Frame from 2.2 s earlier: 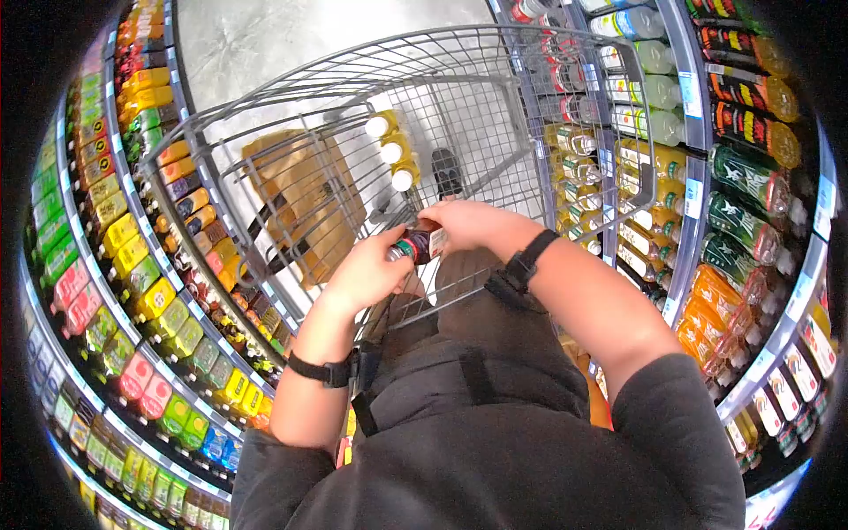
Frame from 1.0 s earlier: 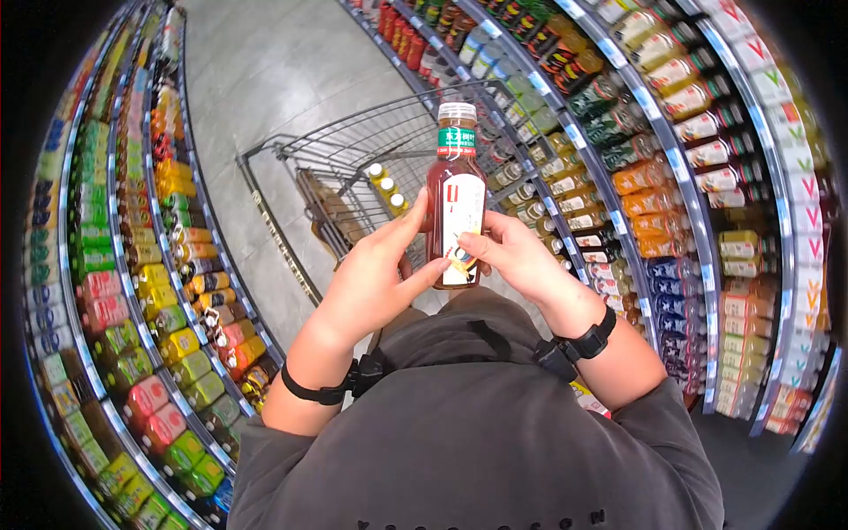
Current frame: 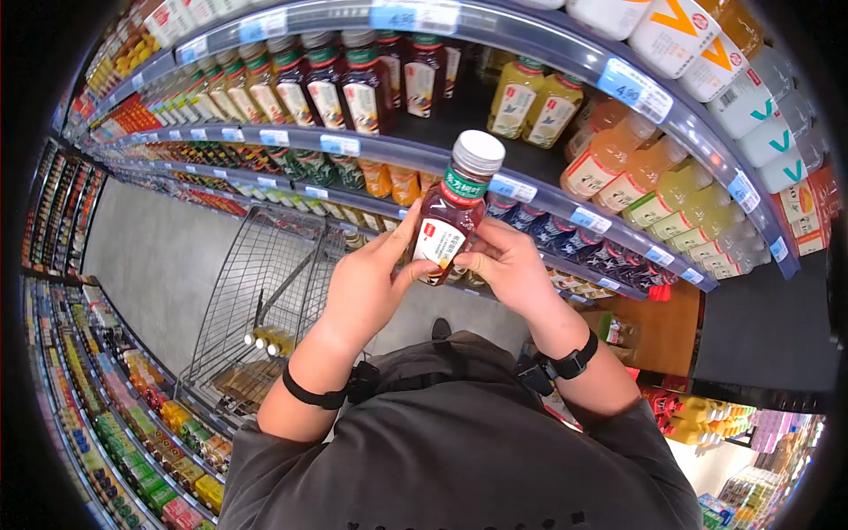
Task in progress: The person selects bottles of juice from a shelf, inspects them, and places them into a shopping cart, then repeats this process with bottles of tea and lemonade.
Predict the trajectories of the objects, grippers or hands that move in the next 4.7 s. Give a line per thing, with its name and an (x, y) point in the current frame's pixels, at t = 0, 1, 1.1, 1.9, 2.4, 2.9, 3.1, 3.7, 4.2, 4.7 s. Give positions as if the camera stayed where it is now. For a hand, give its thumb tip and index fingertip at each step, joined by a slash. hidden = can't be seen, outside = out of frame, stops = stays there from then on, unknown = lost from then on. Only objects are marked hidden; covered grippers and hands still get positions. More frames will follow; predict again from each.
dark red tea bottle: (450, 219) (449, 106) (443, 102) (414, 105) (407, 100) stops
left hand: (434, 271)/(419, 202) (434, 126)/(425, 99) (431, 126)/(419, 93) (377, 140)/(381, 129) (344, 146)/(355, 135) (301, 256)/(308, 247) (283, 286)/(288, 276) (197, 405)/(201, 405) (194, 447)/(203, 453) (226, 408)/(223, 402)
right hand: (454, 260)/(453, 229) (448, 135)/(459, 113) (443, 133)/(453, 109) (420, 131)/(433, 117) (414, 131)/(434, 110) (425, 199)/(429, 206) (424, 233)/(431, 241) (299, 321)/(314, 321) (226, 379)/(239, 375) (231, 347)/(234, 345)

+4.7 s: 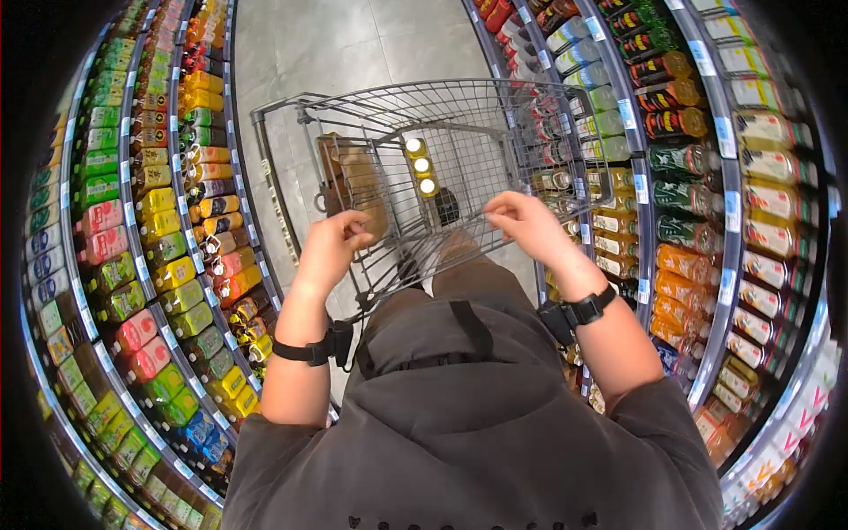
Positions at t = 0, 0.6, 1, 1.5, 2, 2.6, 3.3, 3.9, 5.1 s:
yellow tea bottle: (428, 187) (428, 187) (432, 188) (437, 191) (376, 249) (504, 338) (682, 405) (719, 427) (739, 378)
left hand: (368, 235)/(367, 220) (435, 192)/(408, 186) (437, 197)/(425, 193) (427, 185)/(422, 198) (355, 193)/(352, 229) (482, 366)/(478, 280) (648, 412)/(690, 381) (709, 418)/(738, 417) (723, 375)/(741, 359)
right hand: (491, 212)/(489, 208) (441, 196)/(443, 190) (441, 208)/(441, 185) (451, 220)/(448, 193) (415, 282)/(409, 255) (488, 369)/(489, 321) (638, 406)/(655, 384) (702, 418)/(727, 411) (720, 375)/(728, 368)

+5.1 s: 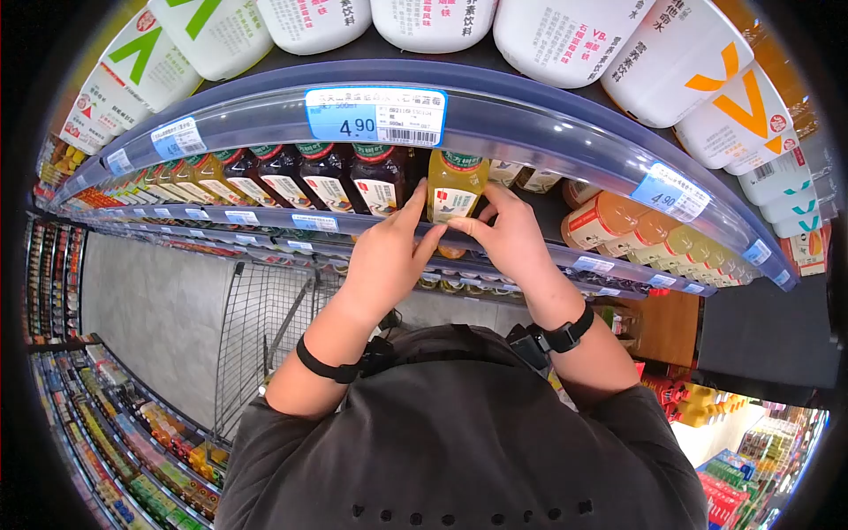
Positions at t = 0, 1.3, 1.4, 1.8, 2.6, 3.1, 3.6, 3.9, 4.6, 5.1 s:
yellow tea bottle: (287, 384) (287, 384) (287, 384) (287, 384) (287, 384) (288, 387) (291, 388) (273, 406) (227, 475) (243, 483)
left hand: (438, 232)/(421, 183) (234, 490)/(232, 478) (230, 500)/(228, 491) (238, 529)/(246, 525) (252, 426)/(256, 432) (283, 385)/(286, 395) (283, 389)/(282, 391) (262, 409)/(264, 410) (246, 493)/(215, 485) (259, 502)/(224, 486)
right hand: (451, 227)/(472, 185) (361, 387)/(355, 394) (323, 418)/(325, 424) (256, 477)/(272, 486) (258, 389)/(265, 396) (290, 379)/(285, 374) (298, 390)/(289, 378) (280, 409)/(269, 399) (230, 490)/(233, 482) (259, 509)/(253, 493)

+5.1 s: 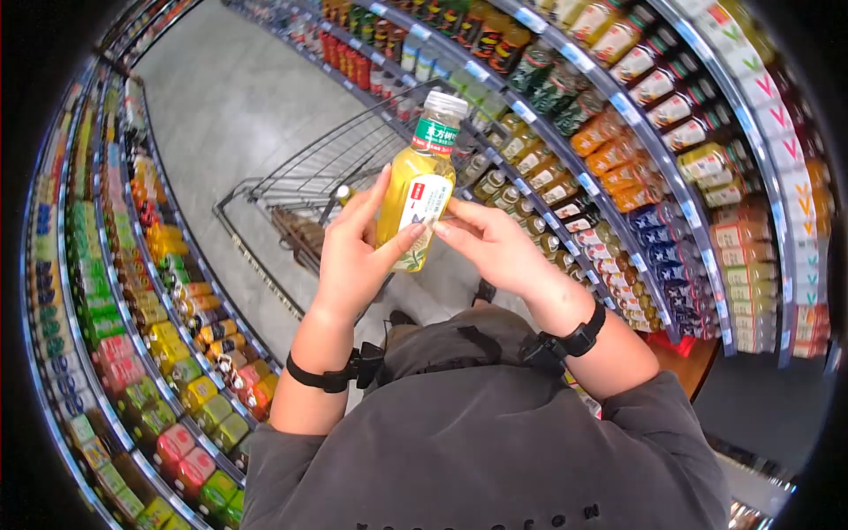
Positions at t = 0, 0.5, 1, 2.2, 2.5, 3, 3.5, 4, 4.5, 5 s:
yellow tea bottle: (420, 189) (642, 226) (727, 230) (719, 188) stops
left hand: (412, 232)/(386, 169) (631, 251)/(648, 202) (716, 250)/(736, 214) (708, 210)/(714, 188) (686, 201)/(694, 193) (627, 196)/(637, 169) (506, 200)/(507, 174) (287, 293)/(291, 303) (276, 290)/(281, 294) (336, 191)/(333, 206)
right hand: (435, 230)/(424, 211) (638, 248)/(639, 227) (719, 244)/(735, 232) (711, 199)/(723, 193) (710, 195)/(721, 189) (711, 194)/(721, 188) (652, 248)/(646, 254) (532, 248)/(537, 261) (440, 212)/(447, 227) (375, 175)/(388, 182)

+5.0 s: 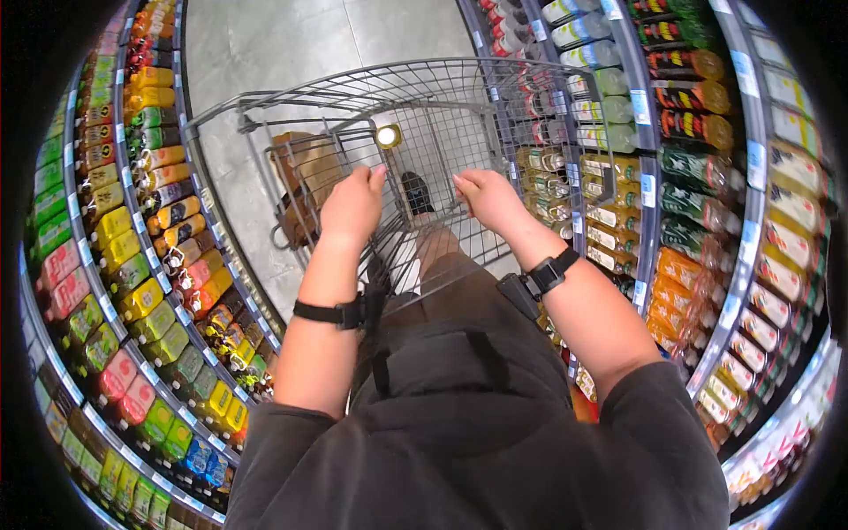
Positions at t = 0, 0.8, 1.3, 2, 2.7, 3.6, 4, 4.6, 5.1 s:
yellow tea bottle: (388, 135) (383, 142) (416, 169) (313, 356) (379, 497) (641, 478) (669, 464) (677, 452) (693, 440)
left hand: (383, 171)/(368, 183) (403, 135)/(375, 134) (423, 162)/(412, 167) (266, 393)/(273, 318) outside/(379, 496) (637, 511)/(664, 481) (654, 487)/(689, 476) (672, 479)/(693, 471) (691, 468)/(707, 465)
right hand: (452, 181)/(462, 195) (401, 145)/(392, 124) (431, 184)/(420, 159) (395, 387)/(351, 311) outside/(390, 494) (611, 510)/(626, 482) (644, 486)/(661, 466) (656, 462)/(675, 451) (668, 449)/(684, 437)

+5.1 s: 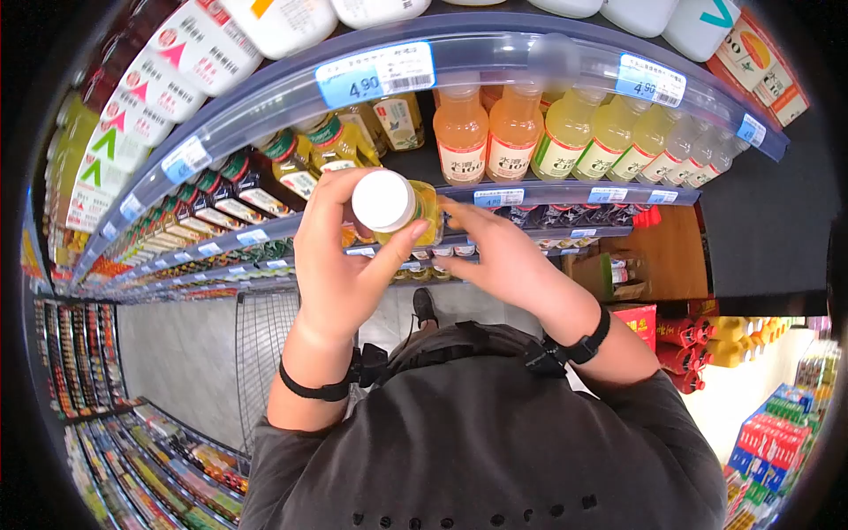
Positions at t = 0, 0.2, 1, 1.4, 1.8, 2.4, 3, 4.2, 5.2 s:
yellow tea bottle: (401, 209) (400, 190) (395, 157) (393, 156) (392, 154) (394, 146) (394, 146) (394, 146) hidden
gray wire shopping cart: (272, 351) (272, 351) (272, 351) (272, 351) (272, 351) (272, 351) (272, 351) (280, 445) (328, 451)
left hand: (417, 223)/(376, 176) (422, 208)/(386, 155) (385, 128)/(372, 122) (367, 120)/(362, 115) (362, 141)/(361, 118) (272, 311)/(269, 293) (273, 398)/(263, 387) (340, 418)/(326, 411) (390, 425)/(380, 415)
right hand: (444, 262)/(445, 200) (447, 269)/(443, 207) (432, 229)/(428, 161) (429, 224)/(427, 156) (431, 225)/(427, 160) (482, 275)/(471, 271) (462, 313)/(453, 321) (464, 506)/(457, 497) (511, 492)/(502, 484)

